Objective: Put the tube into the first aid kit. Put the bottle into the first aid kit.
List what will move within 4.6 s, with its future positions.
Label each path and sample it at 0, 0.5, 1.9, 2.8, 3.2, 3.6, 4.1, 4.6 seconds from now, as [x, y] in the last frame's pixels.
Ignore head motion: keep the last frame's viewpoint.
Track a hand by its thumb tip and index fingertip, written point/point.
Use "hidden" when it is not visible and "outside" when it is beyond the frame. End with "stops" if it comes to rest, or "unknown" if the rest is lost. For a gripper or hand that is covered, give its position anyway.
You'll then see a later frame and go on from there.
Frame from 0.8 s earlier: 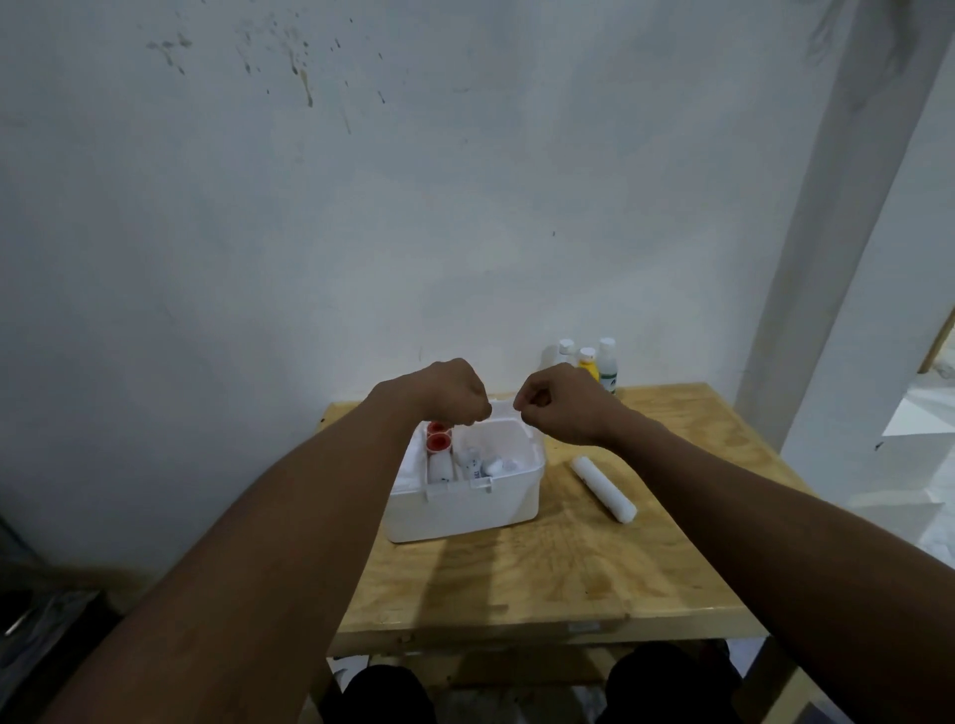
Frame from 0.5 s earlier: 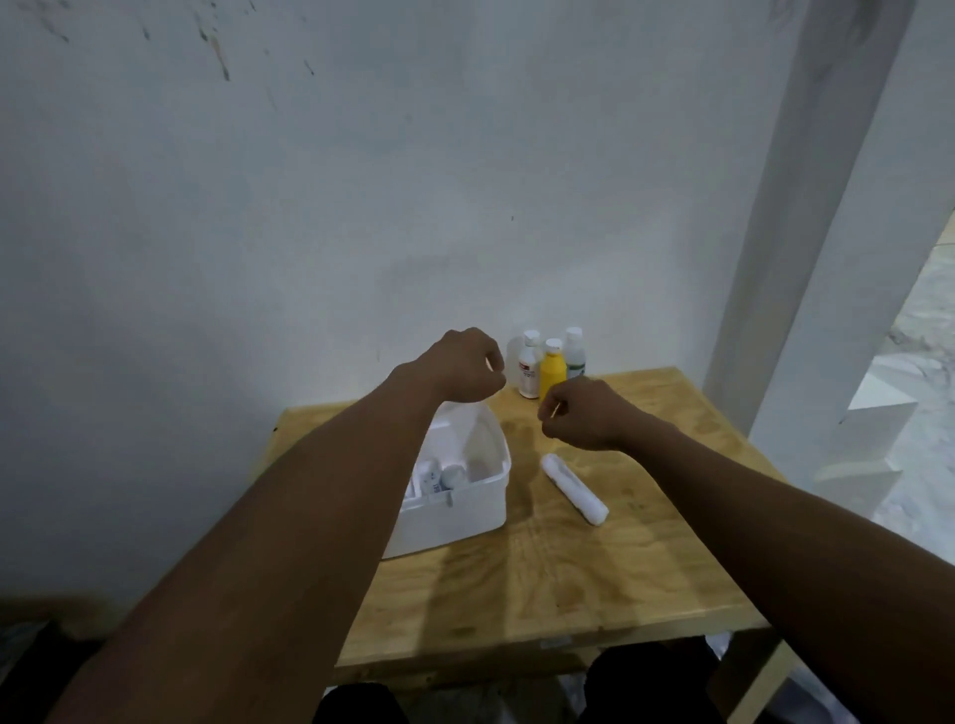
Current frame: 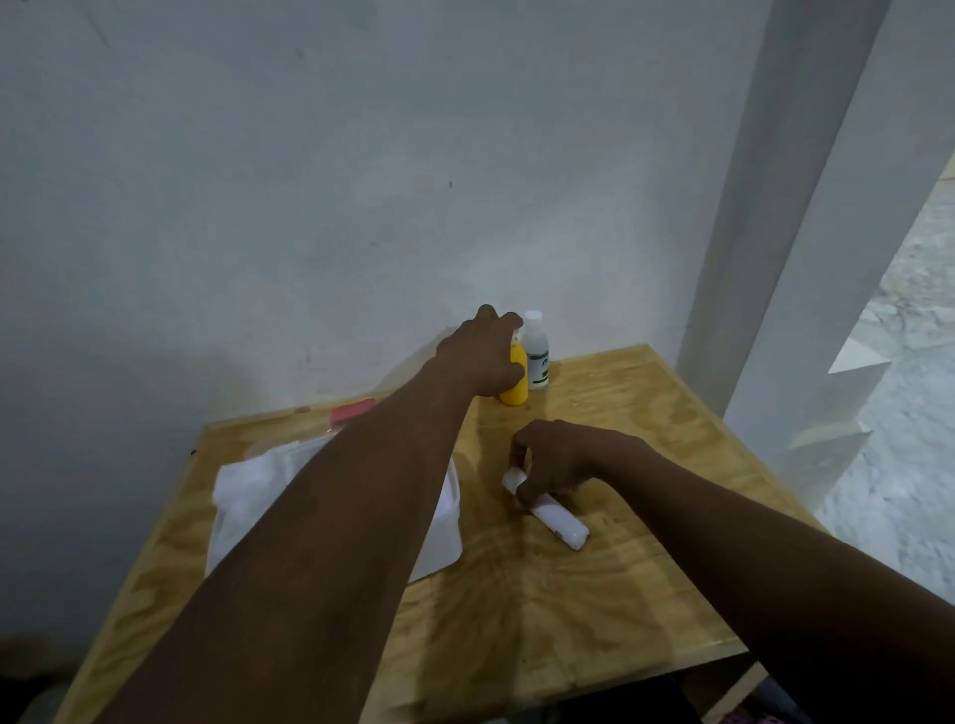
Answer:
white tube: [548, 511] [549, 471] [406, 519] [419, 509] stops
yellow bottle with white cap: [515, 375] [498, 379] [378, 506] [379, 493] stops
white bottle with red label: [476, 368] [476, 368] [476, 368] [476, 368] [484, 353] [475, 357] [384, 345] [345, 403]
clear bottle with green label: [536, 352] [536, 352] [536, 352] [533, 353] [532, 354] [534, 359] [477, 329] [411, 431]
left hand: [513, 367]/[515, 321] [500, 342]/[499, 322] [382, 475]/[383, 467] [433, 361]/[438, 350] [488, 345]/[487, 305] [480, 339]/[473, 321] [391, 307]/[377, 285] [356, 367]/[344, 344]
right hand: [515, 503]/[514, 464] [518, 450]/[517, 426] [412, 517]/[395, 485] [504, 360]/[501, 368] [520, 335]/[528, 296] [520, 333]/[529, 320] [457, 282]/[466, 267] [381, 391]/[384, 370]

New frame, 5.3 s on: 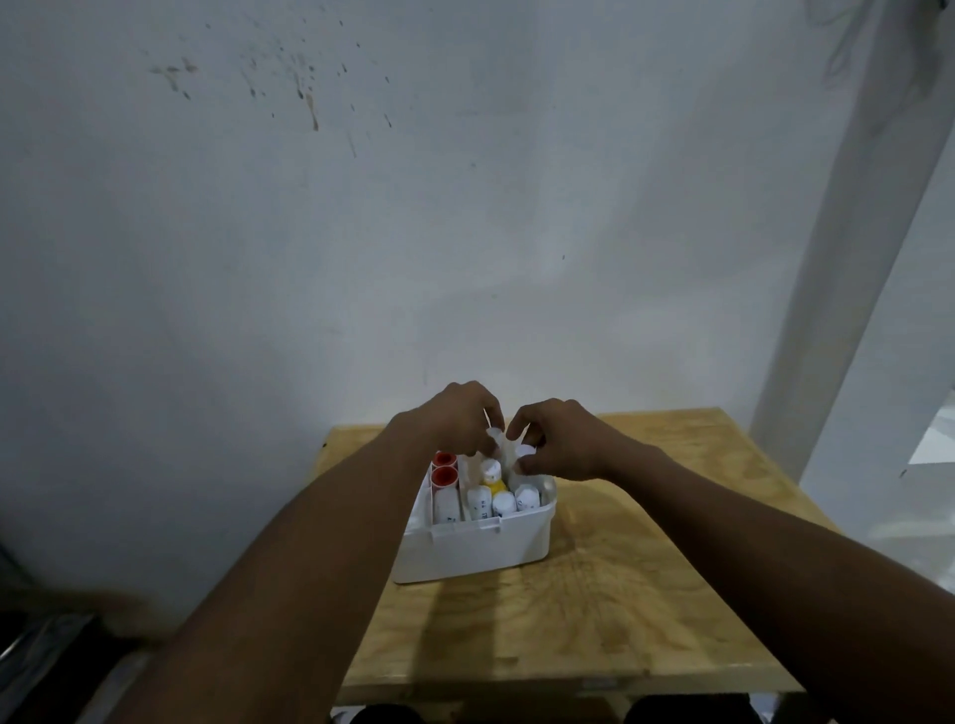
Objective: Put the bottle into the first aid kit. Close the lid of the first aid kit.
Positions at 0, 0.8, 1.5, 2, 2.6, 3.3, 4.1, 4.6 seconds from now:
white first aid kit box: [470, 522] [470, 522] [470, 522] [470, 522] [470, 522] [470, 522] [466, 513] [474, 503]
clear kit lid with red handle and latch: [451, 431] [449, 429] [445, 381] [450, 413] [458, 475] [459, 477] [458, 475] [468, 463]
left hand: [493, 455]/[496, 434] [394, 423]/[379, 469] [371, 351]/[382, 409] [382, 391]/[377, 423] [406, 487]/[380, 464] [453, 524]/[410, 462] [376, 440]/[372, 448] [388, 457]/[423, 469]
right hand: [516, 464]/[509, 436] [503, 403]/[527, 425] [518, 332]/[515, 366] [531, 387]/[526, 401] [523, 467]/[533, 434] [471, 515]/[517, 430] [531, 452]/[551, 429] [553, 449]/[534, 447]

